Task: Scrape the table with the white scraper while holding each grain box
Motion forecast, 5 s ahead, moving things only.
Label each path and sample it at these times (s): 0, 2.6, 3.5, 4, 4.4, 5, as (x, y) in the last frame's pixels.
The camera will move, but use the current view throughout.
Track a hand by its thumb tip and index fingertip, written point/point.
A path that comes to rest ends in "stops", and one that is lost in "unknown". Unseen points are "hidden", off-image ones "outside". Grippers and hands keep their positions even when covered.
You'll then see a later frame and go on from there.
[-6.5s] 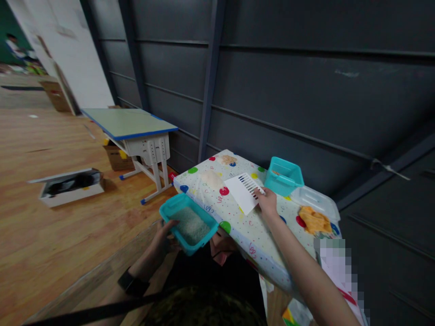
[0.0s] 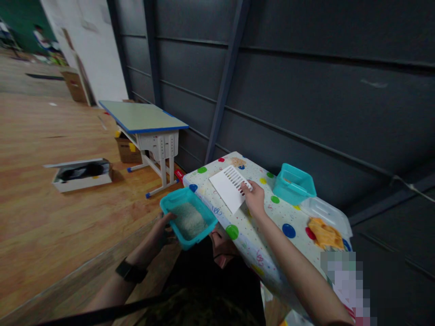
white slotted scraper: (230, 187) (242, 190) (231, 194) (230, 193) (225, 191) (218, 191)
right hand: (240, 181)/(241, 186) (250, 183)/(251, 188) (241, 187)/(242, 192) (239, 185)/(241, 190) (236, 184)/(236, 189) (228, 184)/(228, 190)

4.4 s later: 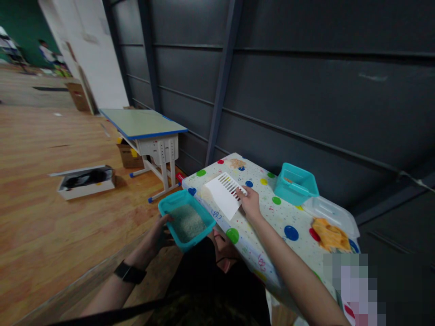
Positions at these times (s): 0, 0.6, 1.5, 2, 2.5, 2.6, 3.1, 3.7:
white slotted scraper: (225, 194) (217, 194) (219, 190) (241, 182) (241, 173) (241, 171) (220, 189) (221, 190)
teal box of white rice: (186, 220) (187, 219) (188, 219) (188, 220) (183, 222) (183, 223) (183, 229) (181, 229)
left hand: (175, 218)/(173, 215) (177, 216)/(173, 216) (176, 217)/(173, 218) (176, 218)/(173, 218) (171, 221)/(168, 218) (171, 222)/(168, 218) (170, 226)/(167, 222) (168, 226)/(163, 228)
right hand: (235, 186)/(236, 191) (227, 187)/(228, 192) (228, 184)/(229, 188) (247, 177)/(248, 182) unknown

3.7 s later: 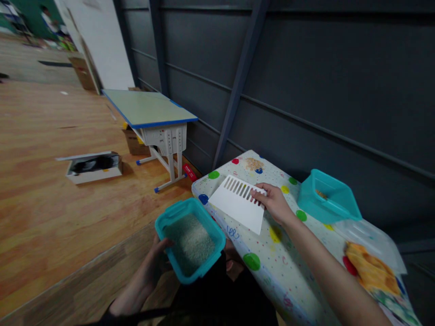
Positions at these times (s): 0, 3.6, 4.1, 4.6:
white slotted scraper: (238, 202) (254, 191) (252, 200) (257, 207)
right hand: (245, 191)/(250, 193) (265, 193)/(264, 190) (268, 199)/(262, 197) (268, 208)/(266, 199)

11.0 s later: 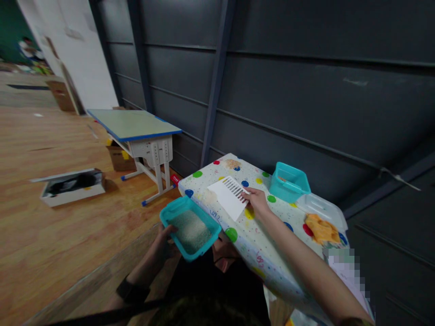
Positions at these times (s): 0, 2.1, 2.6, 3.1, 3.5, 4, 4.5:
white slotted scraper: (228, 196) (212, 217) (273, 291) outside outside (390, 263) (392, 261)
teal box of white rice: (190, 227) (177, 227) (206, 226) (251, 225) (355, 209) (339, 203) (335, 201)
left hand: (178, 228)/(174, 222) (166, 228)/(164, 227) unknown
right hand: (238, 194)/(239, 189) (225, 205)/(224, 202) (245, 216)/(250, 238) (280, 240)/(280, 253) (383, 225)/(393, 236) (359, 216)/(365, 221) (356, 206)/(362, 220)

